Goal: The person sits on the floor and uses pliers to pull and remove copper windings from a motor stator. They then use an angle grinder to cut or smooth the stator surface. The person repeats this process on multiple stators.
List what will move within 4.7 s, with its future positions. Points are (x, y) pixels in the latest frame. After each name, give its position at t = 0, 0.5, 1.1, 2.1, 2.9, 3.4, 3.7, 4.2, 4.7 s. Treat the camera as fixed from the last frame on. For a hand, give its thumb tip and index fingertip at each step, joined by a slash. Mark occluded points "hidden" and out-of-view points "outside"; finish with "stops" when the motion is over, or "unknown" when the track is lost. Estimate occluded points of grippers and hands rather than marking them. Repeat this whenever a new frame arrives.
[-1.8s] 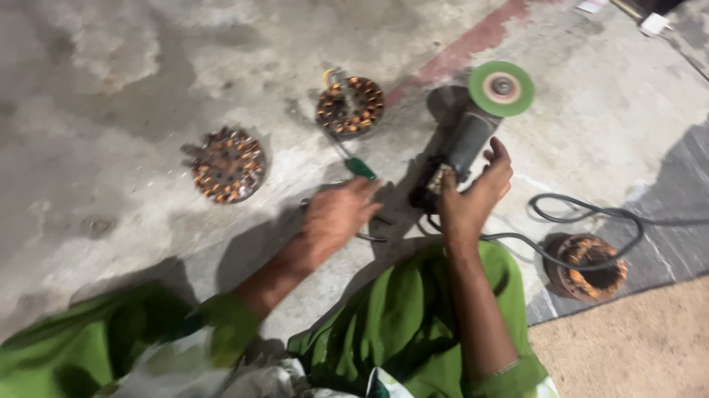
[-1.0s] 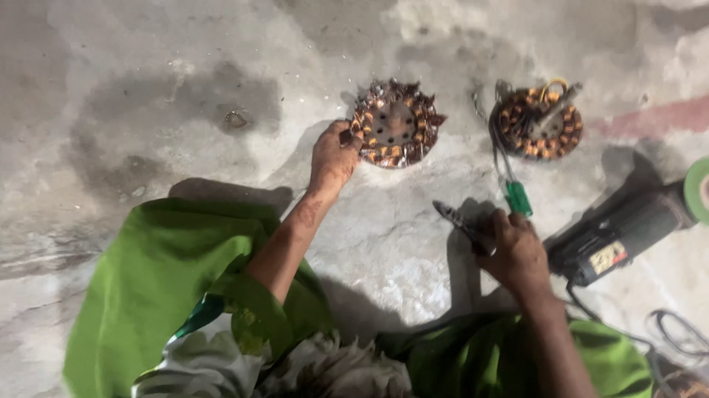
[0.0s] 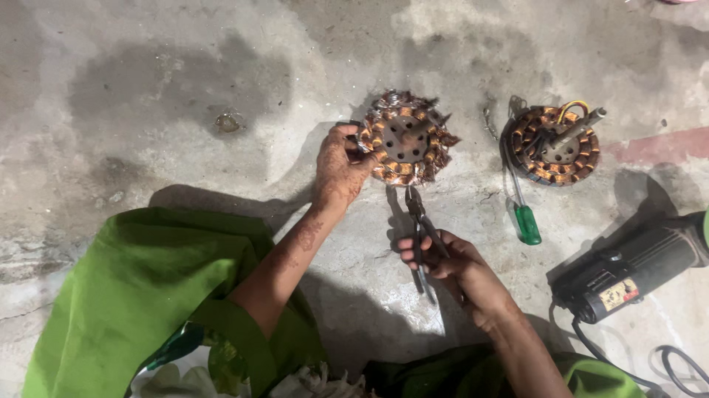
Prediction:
left hand: (379, 157)/(357, 131) (383, 162)/(376, 146) (382, 160)/(372, 142) (377, 160)/(375, 148) stops
right hand: (439, 276)/(424, 246) (437, 271)/(422, 249) (441, 255)/(427, 239) (441, 214)/(425, 230) (422, 253)/(405, 219) (425, 263)/(407, 229) (420, 246)/(409, 230) (421, 226)/(411, 230) (418, 239)/(418, 230)

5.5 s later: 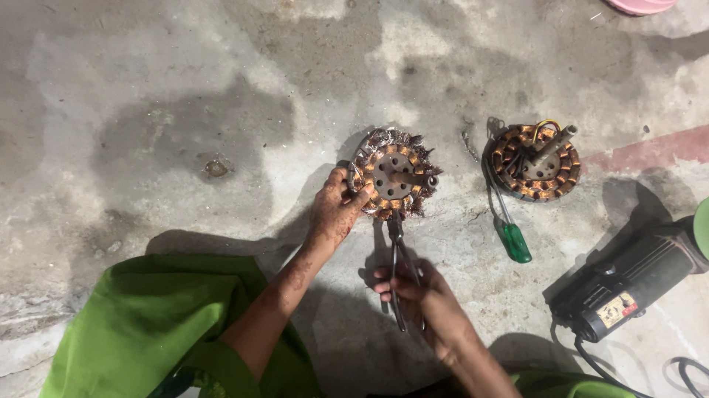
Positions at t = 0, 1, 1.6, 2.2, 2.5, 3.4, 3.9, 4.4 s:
stator with frayed cut copper windings: (392, 176) (387, 170) (386, 175) (383, 163) (385, 162) (385, 165) (388, 166) (380, 164)
dark metal pliers: (401, 265) (400, 260) (407, 258) (423, 240) (428, 244) (443, 224) (440, 222) (428, 245)
left hand: (371, 189)/(359, 174) (358, 180)/(358, 173) (361, 191)/(346, 169) (363, 185)/(356, 175) (362, 183)/(358, 173) (366, 184)/(359, 169) (369, 184)/(361, 172) (360, 181)/(353, 172)
right hand: (400, 278)/(400, 264) (405, 252)/(392, 263) (404, 280)/(409, 273) (418, 246)/(417, 249) (434, 238)/(427, 253) (451, 241)/(441, 200) (468, 228)/(466, 221) (431, 239)/(409, 257)

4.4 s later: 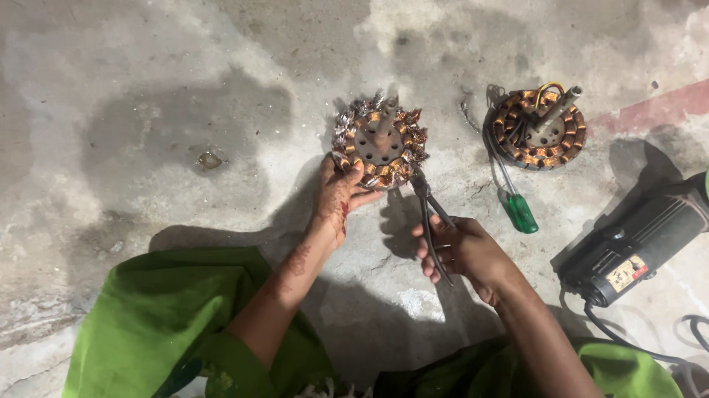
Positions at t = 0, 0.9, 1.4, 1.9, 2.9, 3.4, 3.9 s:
stator with frayed cut copper windings: (379, 144) (382, 141) (390, 143) (383, 143) (395, 146) stops
dark metal pliers: (433, 222) (423, 234) (420, 237) (414, 237) (421, 256) (413, 249) (419, 248)
left hand: (359, 163)/(352, 154) (376, 172)/(371, 164) (384, 172)/(368, 161) (375, 175)/(365, 160) (373, 166)/(375, 171) (362, 163)/(366, 163) (360, 161)/(366, 157)
right hand: (435, 216)/(414, 236) (434, 266)/(415, 231) (437, 257)/(404, 232) (417, 225)/(395, 230) (429, 256)/(389, 239) (418, 263)/(392, 235) (428, 269)/(407, 231)

